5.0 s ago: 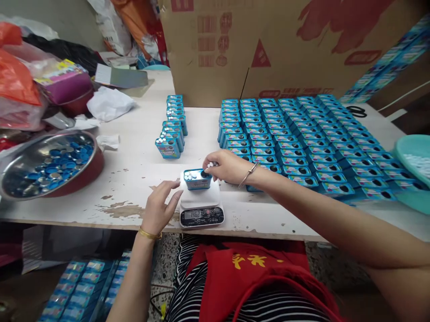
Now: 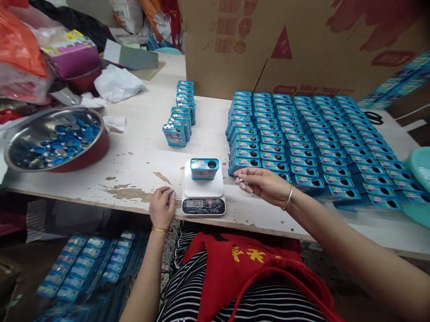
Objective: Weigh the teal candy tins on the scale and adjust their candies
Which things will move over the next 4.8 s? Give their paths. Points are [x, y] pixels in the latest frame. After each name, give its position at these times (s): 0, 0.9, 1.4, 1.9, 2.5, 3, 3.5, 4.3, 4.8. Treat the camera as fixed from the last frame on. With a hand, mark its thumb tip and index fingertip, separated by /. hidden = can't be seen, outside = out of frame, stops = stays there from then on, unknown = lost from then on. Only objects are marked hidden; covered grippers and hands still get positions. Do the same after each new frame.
handful of white candies: [241, 183] [223, 182] [220, 180] [235, 189] [245, 202] [233, 176] hidden hidden [255, 197]
left hand: [174, 194]/[175, 191] [204, 174]/[215, 167] [199, 178]/[210, 172] [207, 173]/[201, 162] [168, 173]/[167, 171] [169, 178]/[168, 174] stops
right hand: [238, 178]/[236, 175] [225, 169]/[222, 170] [220, 170]/[218, 169] [232, 183]/[229, 179] [242, 188]/[238, 194] [228, 163]/[226, 171] [212, 152]/[213, 158] [221, 159]/[217, 164] [249, 182]/[243, 186]

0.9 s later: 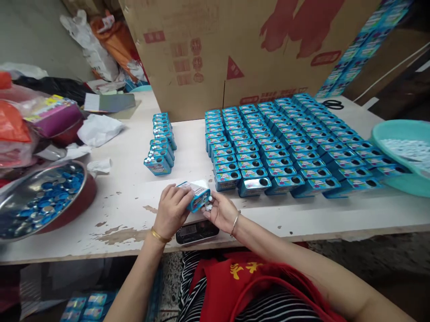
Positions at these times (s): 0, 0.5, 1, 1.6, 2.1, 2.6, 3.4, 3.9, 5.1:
teal candy tin: [195, 196] [188, 197] [187, 194] [187, 194] [187, 194] [187, 194] [187, 194] [187, 194] [179, 129]
handful of white candies: [208, 205] [205, 204] [222, 209] [234, 221] [212, 200] hidden hidden [243, 213] hidden
left hand: [187, 203]/[195, 193] [183, 208]/[192, 200] [192, 200]/[184, 190] [155, 208]/[156, 205] [159, 212]/[158, 208] [158, 213]/[158, 208] [159, 212]/[158, 208] [160, 212]/[159, 208] [182, 127]/[179, 124]
right hand: [209, 191]/[204, 194] [203, 193]/[200, 194] [218, 203]/[214, 200] [228, 207]/[227, 213] [204, 189]/[206, 195] [188, 182]/[191, 186] [197, 187]/[196, 191] [232, 199]/[230, 203] [229, 194]/[227, 200]

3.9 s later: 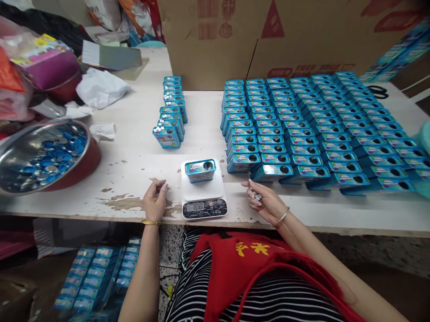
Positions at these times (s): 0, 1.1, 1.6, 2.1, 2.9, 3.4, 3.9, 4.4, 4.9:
teal candy tin: [200, 171] [192, 98] [202, 101] [210, 103] stops
teal candy tin: [166, 138] [166, 138] [166, 138] [166, 138] [202, 161] [201, 167] stops
handful of white candies: [257, 197] hidden hidden hidden [252, 199] [255, 200] [249, 185] hidden hidden
left hand: [167, 186]/[165, 181] [199, 93]/[196, 89] unknown
right hand: [248, 181]/[243, 185] [241, 176]/[238, 182] unknown

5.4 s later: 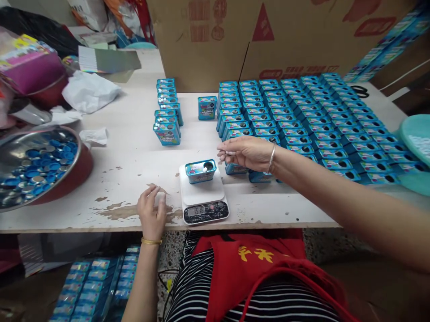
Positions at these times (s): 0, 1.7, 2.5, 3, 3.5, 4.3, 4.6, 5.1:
handful of white candies: hidden hidden hidden hidden hidden hidden [255, 203] [244, 196]
right hand: [220, 150]/[219, 149] [423, 127]/[429, 133] outside [308, 129]/[310, 129] [209, 165]/[208, 168] [218, 166]/[221, 169] [248, 203]/[247, 200] [234, 204]/[236, 209]

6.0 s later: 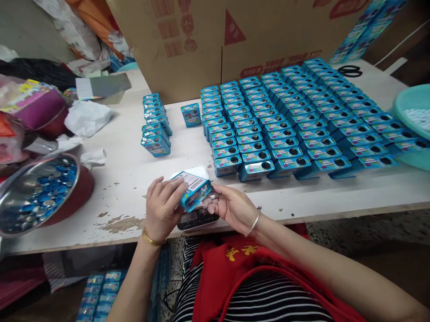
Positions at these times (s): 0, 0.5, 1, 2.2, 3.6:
teal candy tin: [193, 191] [191, 193] [181, 135] [189, 123] [189, 123]
teal candy tin: [155, 146] [155, 146] [155, 146] [178, 167] [185, 184]
handful of white candies: [213, 199] [213, 202] hidden [238, 208] hidden
left hand: [182, 199]/[192, 186] [182, 201]/[191, 188] [186, 141]/[176, 132] [179, 169]/[175, 167] [182, 199]/[174, 183]
right hand: [211, 186]/[206, 193] [211, 189]/[205, 194] [226, 191]/[224, 194] [235, 200]/[231, 199] [184, 180]/[177, 169]

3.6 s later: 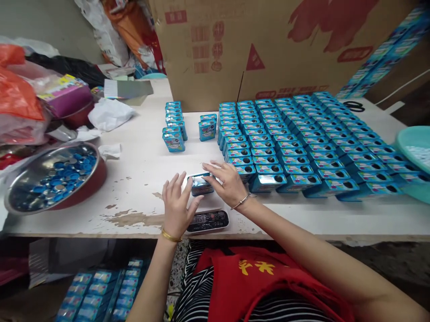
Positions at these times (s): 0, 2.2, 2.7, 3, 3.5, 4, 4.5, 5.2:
handful of white candies: hidden hidden hidden hidden [217, 162] hidden hidden [247, 199]
right hand: [205, 178]/[199, 166] [406, 133]/[401, 136] unknown

